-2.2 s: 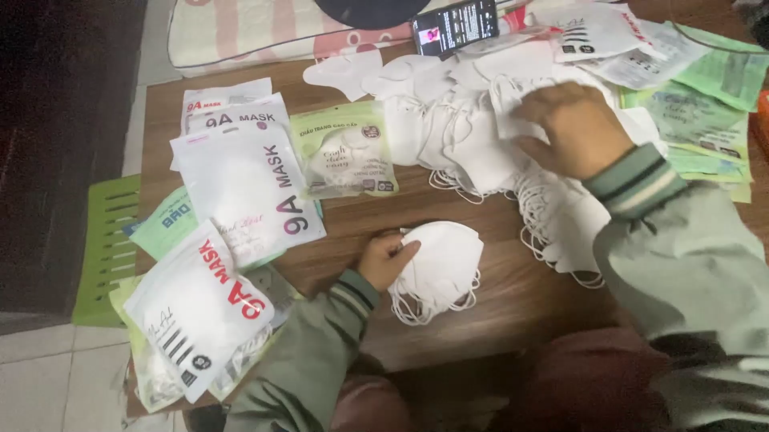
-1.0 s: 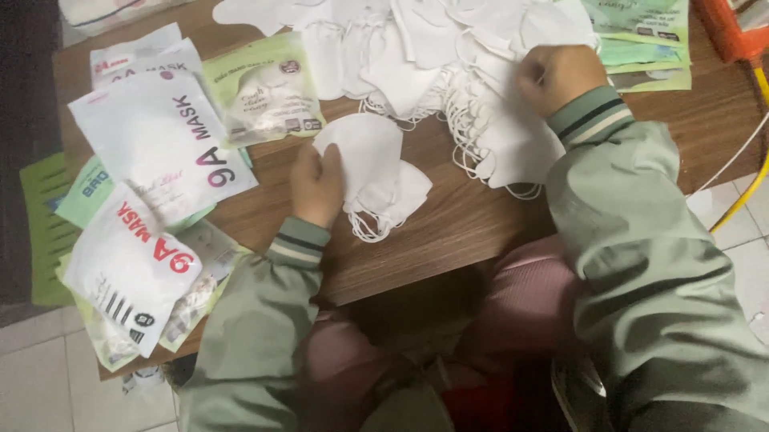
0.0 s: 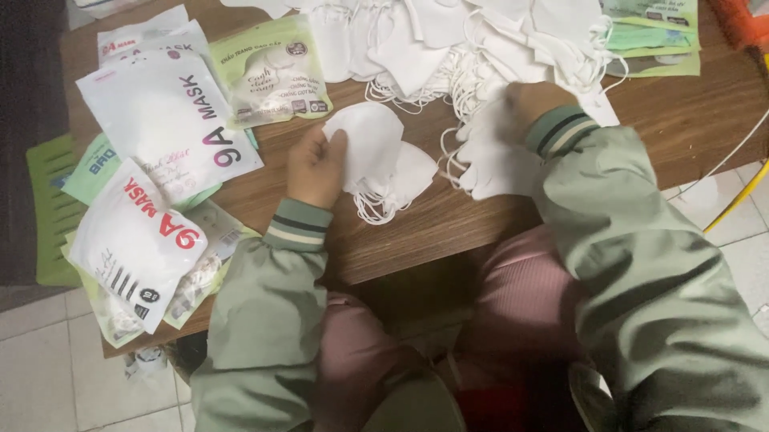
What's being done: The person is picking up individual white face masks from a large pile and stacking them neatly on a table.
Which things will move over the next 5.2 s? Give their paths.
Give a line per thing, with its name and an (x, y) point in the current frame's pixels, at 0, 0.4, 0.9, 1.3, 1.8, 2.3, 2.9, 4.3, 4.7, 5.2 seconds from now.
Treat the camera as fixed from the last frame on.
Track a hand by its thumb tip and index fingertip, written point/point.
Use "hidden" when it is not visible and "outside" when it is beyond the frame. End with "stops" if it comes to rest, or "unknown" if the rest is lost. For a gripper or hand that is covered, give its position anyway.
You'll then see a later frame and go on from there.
stack of white face masks: (364, 144) (343, 146) (344, 134) (349, 137) (330, 148) (356, 139) (385, 140) (374, 133) (392, 145) (389, 149)
white face mask: (490, 132) (451, 127) (436, 102) (429, 109) (423, 102) (399, 127) (393, 136) (403, 134) (401, 145) (396, 149)
left hand: (341, 137)/(344, 126) (317, 143)/(322, 134) (317, 130)/(323, 129) (323, 132)/(328, 125) (300, 145)/(306, 141) (332, 129)/(340, 120) (354, 128)/(359, 122) (323, 121)/(330, 110) (347, 127)/(359, 118) (347, 124)/(362, 124)
right hand: (510, 124)/(514, 109) (466, 99)/(471, 80) (483, 57)/(486, 61) (460, 104)/(449, 56) (453, 80)/(454, 69) (423, 95)/(429, 95) (407, 105)/(408, 107) (427, 106)/(420, 100) (420, 114)/(415, 111) (405, 120)/(402, 104)

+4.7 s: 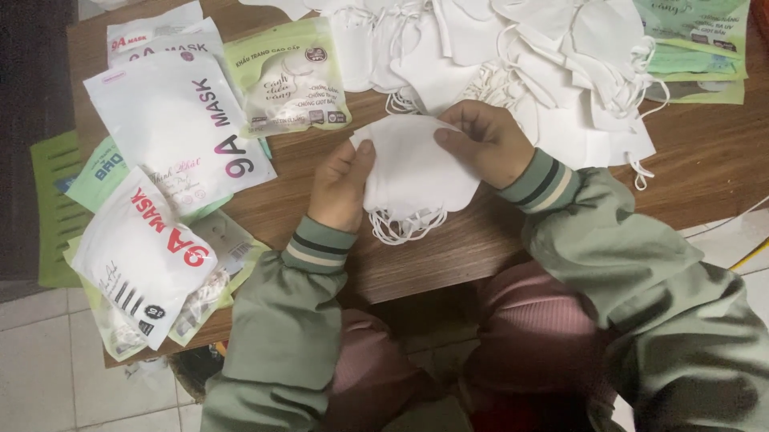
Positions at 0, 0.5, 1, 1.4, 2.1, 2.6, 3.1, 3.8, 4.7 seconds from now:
stack of white face masks: (411, 166) (408, 170) (384, 145) (394, 151) (404, 148) (298, 113) (305, 119) (373, 144) (348, 135)
small bunch of white face masks: (411, 206) (411, 206) (411, 206) (411, 206) (411, 206) (411, 206) (411, 206) (411, 206) (432, 179)
white face mask: hidden hidden hidden hidden hidden (402, 167) (408, 165) (404, 146) (357, 135)
left hand: (365, 146)/(377, 135) (365, 142)/(380, 142) (317, 131)/(330, 128) (341, 132)/(357, 128) (381, 143)/(337, 89) (298, 130)/(281, 99) (303, 128)/(296, 103) (365, 140)/(359, 136) (322, 130)/(329, 131)
right hand: (442, 136)/(437, 132) (426, 142)/(423, 124) (454, 120)/(449, 112) (441, 129)/(437, 129) (425, 134)/(425, 123) (424, 139)/(423, 128) (418, 162)/(424, 130) (433, 142)/(427, 137) (446, 170)/(448, 141)

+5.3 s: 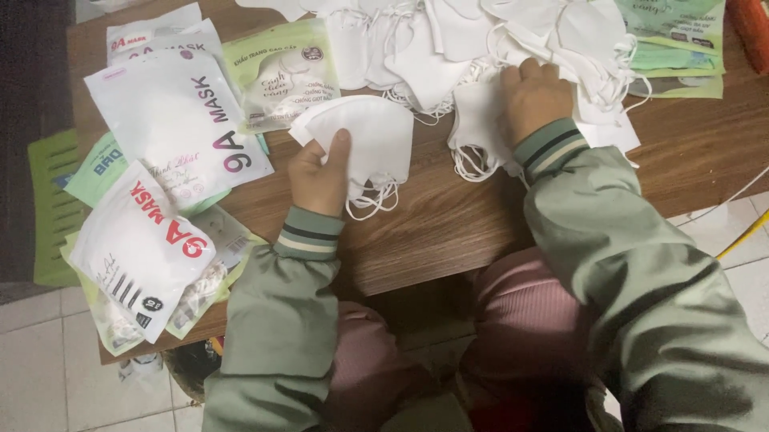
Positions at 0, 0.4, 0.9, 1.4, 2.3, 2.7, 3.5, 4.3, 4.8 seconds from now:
stack of white face masks: (364, 138) (371, 139) (368, 150) (333, 215) (403, 170) (410, 166) (435, 171) (414, 153) (414, 164)
white face mask: hidden (480, 110) (475, 113) (434, 111) (440, 171) (423, 165) hidden hidden hidden
white face mask: hidden hidden hidden hidden hidden hidden (506, 116) (486, 127) (485, 132)
left hand: (342, 137)/(349, 135) (349, 138)/(355, 136) (349, 147)/(349, 148) (309, 220)/(308, 212) (382, 149)/(384, 154) (392, 153)/(397, 159) (425, 164)/(413, 104) (404, 149)/(405, 138) (403, 153)/(402, 145)
right hand: (511, 113)/(514, 80) (508, 105)/(507, 98) (506, 114)/(499, 106) (456, 107)/(457, 101) (457, 144)/(452, 138) (431, 142)/(430, 142) (440, 166)/(450, 136) (505, 102)/(500, 95) (510, 105)/(504, 104)

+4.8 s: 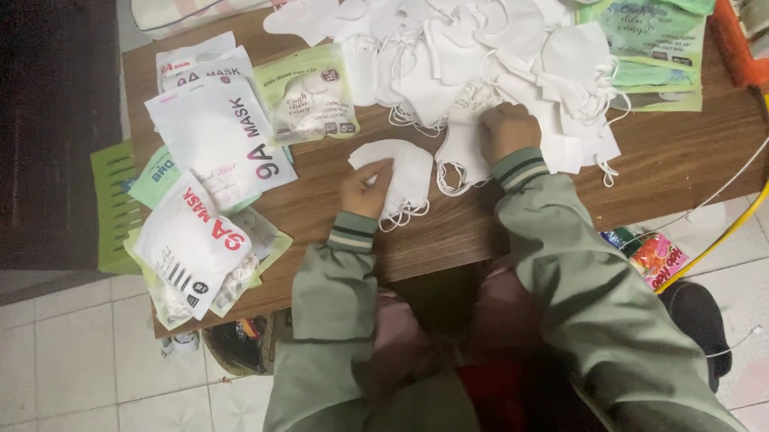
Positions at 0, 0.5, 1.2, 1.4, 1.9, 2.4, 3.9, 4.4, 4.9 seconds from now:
stack of white face masks: (399, 175) (389, 173) (391, 173) (397, 174) (398, 177) (398, 178) (413, 189) (402, 188) (412, 186)
white face mask: (464, 146) (446, 170) (397, 172) hidden hidden hidden hidden hidden hidden
white face mask: hidden hidden (460, 141) (460, 149) (472, 131) (434, 170) (416, 188) hidden hidden
white face mask: hidden hidden hidden hidden hidden hidden (418, 93) (450, 142) (432, 189)
left hand: (388, 166)/(389, 158) (392, 163)/(388, 157) (373, 164)/(372, 158) (378, 165)/(377, 160) (378, 167)/(376, 166) (386, 166)/(385, 168) (386, 175)/(389, 174) (385, 170)/(385, 167) (397, 167)/(400, 159)
right hand: (487, 121)/(482, 120) (455, 143)/(454, 134) (474, 142)/(480, 115) (484, 139)/(483, 122) (499, 107)/(502, 103) (446, 143)/(444, 138) (434, 108)/(428, 102) (458, 120)/(462, 102) (419, 159)/(419, 147)

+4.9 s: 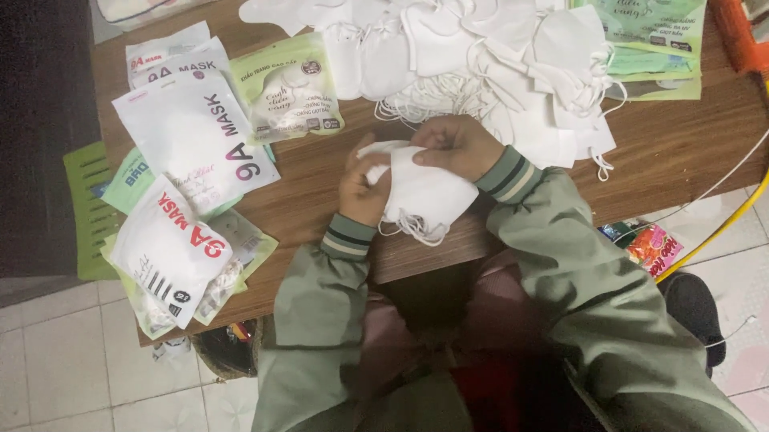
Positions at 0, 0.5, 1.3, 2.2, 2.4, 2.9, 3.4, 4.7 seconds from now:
stack of white face masks: (408, 187) (434, 190) (424, 169) (412, 172) stops
white face mask: hidden hidden (574, 45) (569, 47) (566, 45) (565, 48) (493, 115) (486, 121)
left hand: (392, 168)/(395, 159) (402, 167)/(407, 173) (394, 153)/(389, 151) (373, 150)/(374, 139) (374, 150)/(376, 141) (377, 152)/(377, 142) (378, 154)/(382, 146) (377, 154)/(382, 147)
right hand: (415, 159)/(415, 145) (408, 158)/(405, 145) (561, 88)/(566, 64) (558, 86)/(558, 78) (554, 79)/(565, 60) (562, 68)/(570, 57) (505, 101)/(512, 71) (509, 85)/(512, 87)

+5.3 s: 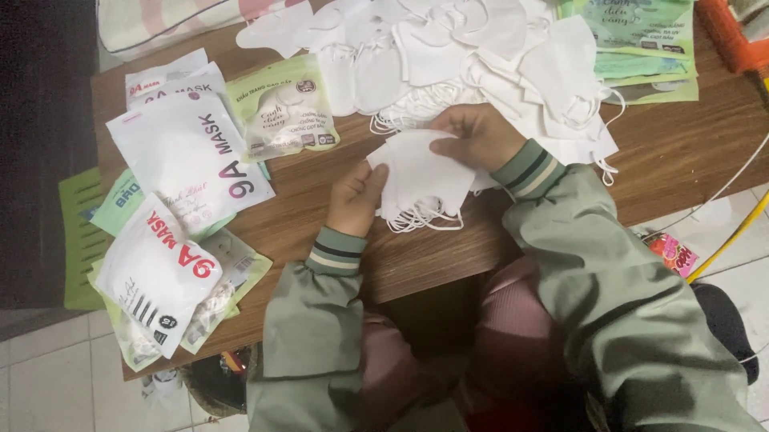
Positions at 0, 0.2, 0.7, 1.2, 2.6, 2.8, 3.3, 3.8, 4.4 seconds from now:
white face mask: (427, 172) (425, 174) (413, 174) (374, 154) (352, 156) (359, 166) (331, 156) (318, 154) (356, 160)
white face mask: hidden hidden hidden hidden (398, 163) (387, 172) (340, 156) (329, 154) hidden
white face mask: hidden hidden hidden hidden hidden hidden (403, 168) (419, 123) (397, 166)
left hand: (379, 169)/(387, 158) (379, 170)/(385, 160) (379, 167)/(384, 154) (360, 163)/(360, 138) (354, 152)/(350, 145) (352, 156)/(354, 153) (302, 152)/(303, 148) (294, 155)/(300, 148) (345, 158)/(353, 153)
right hand: (435, 150)/(427, 135) (431, 153)/(424, 138) (409, 165)/(408, 117) (410, 134)/(406, 129) (415, 143)/(411, 135) (407, 154)/(403, 145) (412, 180)/(410, 136) (444, 104)/(445, 102) (413, 141)/(409, 137)

